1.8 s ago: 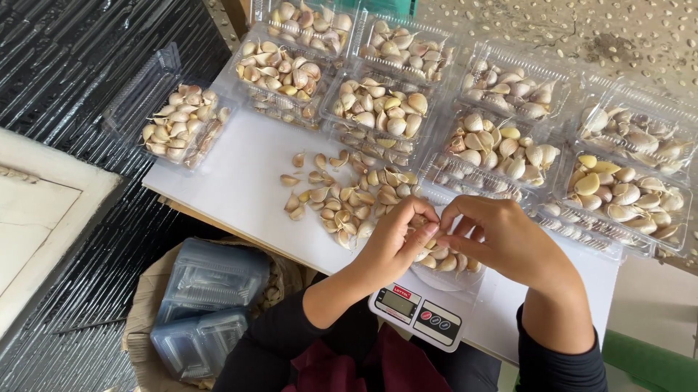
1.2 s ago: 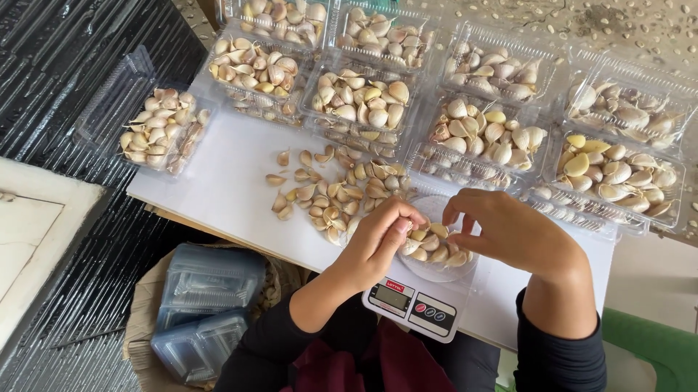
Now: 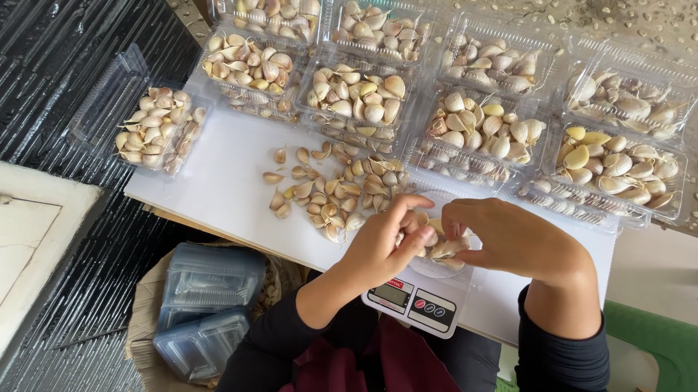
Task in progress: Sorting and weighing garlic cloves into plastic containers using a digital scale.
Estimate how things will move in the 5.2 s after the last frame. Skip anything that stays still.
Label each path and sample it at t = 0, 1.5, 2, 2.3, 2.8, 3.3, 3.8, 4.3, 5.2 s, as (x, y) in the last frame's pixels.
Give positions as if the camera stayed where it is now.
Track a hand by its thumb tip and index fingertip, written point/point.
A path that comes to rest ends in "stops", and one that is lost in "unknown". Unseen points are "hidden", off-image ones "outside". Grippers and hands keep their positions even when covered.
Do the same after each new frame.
garlic clove cluster: (443, 246) (430, 230) (437, 235) (435, 230) (430, 225) (427, 222) stops
left hand: (429, 231)/(430, 210) (429, 245)/(428, 223) (427, 242)/(435, 224) (428, 241)/(429, 221) (424, 240)/(416, 223) (422, 236)/(415, 221) (421, 240)/(410, 217) (417, 241)/(407, 223) (418, 244)/(412, 226)
right hand: (453, 255)/(457, 247) (438, 229)/(440, 232) (447, 220)/(436, 223) (431, 244)/(431, 225) (427, 239)/(417, 211) (426, 242)/(424, 220) (424, 234)/(421, 220) (421, 238)/(419, 222) (435, 235)/(427, 227)

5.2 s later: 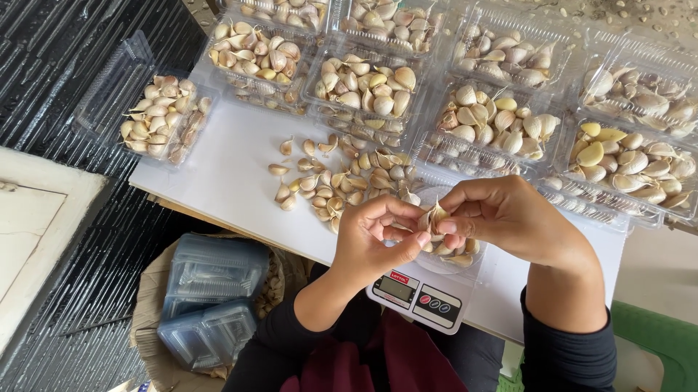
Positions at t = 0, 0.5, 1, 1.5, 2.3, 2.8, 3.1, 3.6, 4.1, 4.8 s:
garlic clove cluster: (433, 221) (435, 224) (434, 224) (435, 224) (442, 221) (468, 233) (472, 240) (469, 240) hidden hidden
left hand: (427, 239)/(421, 220) (429, 241)/(421, 225) (428, 241)/(423, 225) (419, 238)/(425, 222) (412, 230)/(423, 219) (441, 253)/(447, 246) (450, 255)/(457, 247) (437, 255)/(441, 257) (442, 250)/(443, 247) (365, 229)/(347, 178)
right hand: (445, 230)/(437, 222) (445, 230)/(437, 231) (446, 231)/(437, 229) (448, 231)/(438, 230) (453, 227)/(441, 228) (477, 236)/(484, 238) (487, 232)/(482, 233) (479, 236)/(478, 223) (473, 238)/(475, 223) (401, 225)/(394, 205)

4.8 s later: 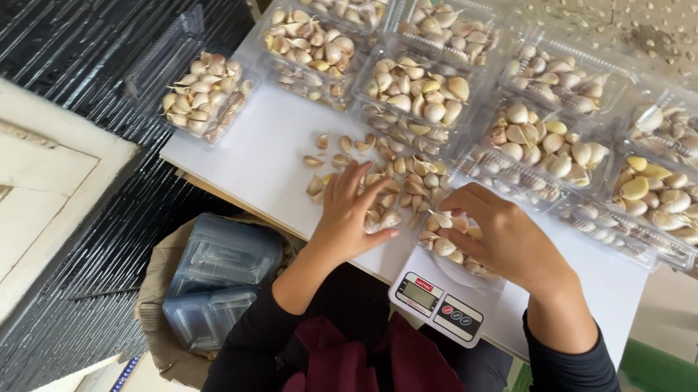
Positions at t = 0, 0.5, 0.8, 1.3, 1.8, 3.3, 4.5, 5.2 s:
handful of garlic cloves: hidden (359, 192) (364, 189) (362, 191) (322, 191) (314, 191) (430, 252) (455, 271)
handful of garlic cloves: hidden hidden hidden hidden hidden (370, 183) (510, 268) (528, 254)
left hand: (397, 232)/(388, 179) (389, 208)/(381, 192) (380, 195)/(380, 188) (366, 190)/(366, 183) (336, 172)/(337, 174) (325, 174)/(326, 175) (446, 252)/(459, 247) (454, 267)/(476, 264)
right hand: (445, 233)/(440, 213) (402, 214)/(393, 185) (406, 217)/(401, 188) (398, 209)/(389, 172) (369, 221)/(349, 161) (373, 192)/(361, 181) (503, 279)/(486, 273) (522, 264)/(513, 262)

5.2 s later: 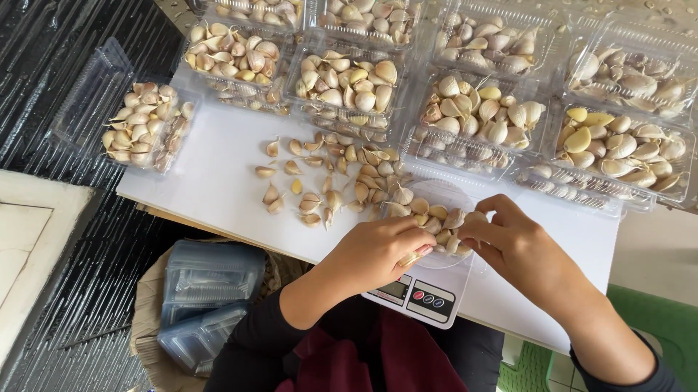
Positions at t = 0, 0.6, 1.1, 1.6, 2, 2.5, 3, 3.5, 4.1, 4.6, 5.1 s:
handful of garlic cloves: (409, 258) (414, 258) (413, 261) (414, 259) (412, 259) (415, 257) (431, 250) (403, 230) (390, 233) stops
handful of garlic cloves: (474, 229) (472, 235) (478, 238) (477, 239) (473, 249) (477, 242) (486, 238) (463, 245) (445, 242) (451, 229) (459, 236)
left hand: (409, 254)/(426, 247) (413, 249)/(427, 244) (424, 248)/(427, 246) (422, 251)/(426, 245) (417, 250)/(421, 246) (410, 253)/(437, 238) (429, 255)/(431, 238) (414, 230)/(419, 217) (405, 228)/(405, 223) (400, 230)/(401, 225) (398, 229)/(398, 226)
right hand: (470, 239)/(461, 239) (499, 253)/(445, 236) (472, 254)/(471, 246) (476, 258)/(479, 250) (475, 259)/(476, 261) (473, 251)/(462, 240) (461, 244)/(460, 236) (448, 249)/(446, 233) (434, 240)/(443, 234) (430, 235)/(435, 234) (443, 236)/(454, 230)

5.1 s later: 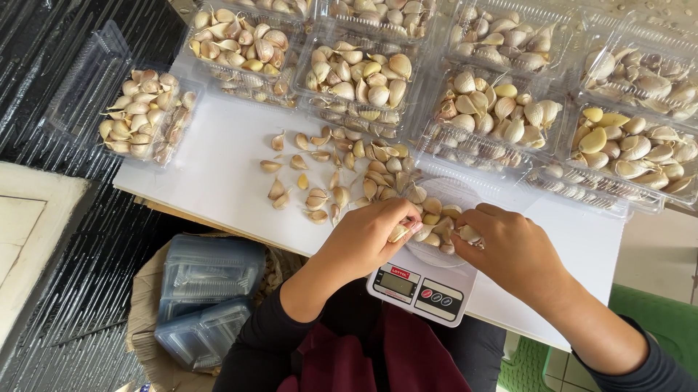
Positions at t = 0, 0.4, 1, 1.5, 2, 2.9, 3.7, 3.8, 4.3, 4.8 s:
handful of garlic cloves: (399, 232) (399, 232) (398, 233) (413, 230) (414, 231) (417, 233) (433, 227) (435, 226) (447, 222) (442, 223)
handful of garlic cloves: (470, 235) (468, 234) (459, 241) (482, 228) (474, 236) (468, 246) (488, 235) (493, 230) (490, 220) (487, 218)
left hand: (412, 228)/(412, 225) (411, 228)/(412, 225) (410, 228)/(411, 225) (406, 228)/(415, 222) (431, 234)/(437, 224) (420, 233)/(419, 226) (417, 222)/(420, 224) (426, 218)/(433, 214) (454, 233)/(443, 218) (453, 235)/(430, 220)
right hand: (453, 235)/(464, 229) (454, 233)/(462, 225) (456, 244)/(451, 237) (462, 229)/(459, 222) (440, 243)/(448, 232) (458, 240)/(451, 231) (464, 233)/(462, 224) (471, 229)/(467, 221) (460, 227)/(453, 214) (458, 220)/(459, 211)

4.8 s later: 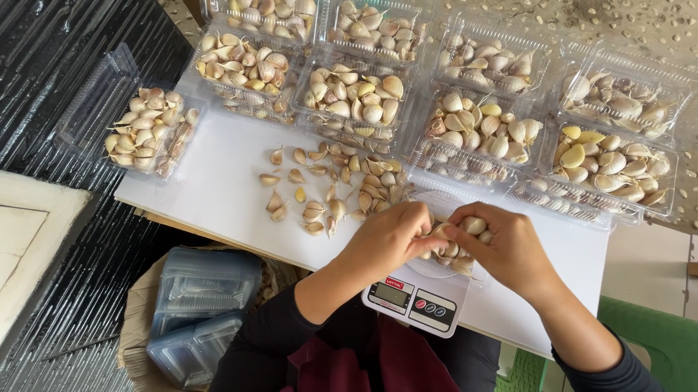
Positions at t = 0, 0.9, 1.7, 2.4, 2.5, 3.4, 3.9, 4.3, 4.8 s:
handful of garlic cloves: (477, 229) (452, 228) (453, 234) (485, 223) (482, 224) (442, 220) (440, 216) (439, 223) (449, 220)
left hand: (445, 245)/(422, 230) (419, 227)/(419, 226) (424, 241)/(416, 236) (425, 220)/(437, 210) (425, 217)/(438, 209) (407, 225)/(411, 216) (387, 223)/(405, 206) (386, 223)/(400, 200) (394, 231)/(413, 186)
right hand: (450, 231)/(450, 223) (451, 240)/(441, 233) (446, 236)/(448, 230) (466, 222)/(461, 214) (464, 223)/(457, 213) (440, 223)/(435, 211) (434, 217)/(435, 214) (436, 225)/(433, 224) (423, 226)/(417, 216)

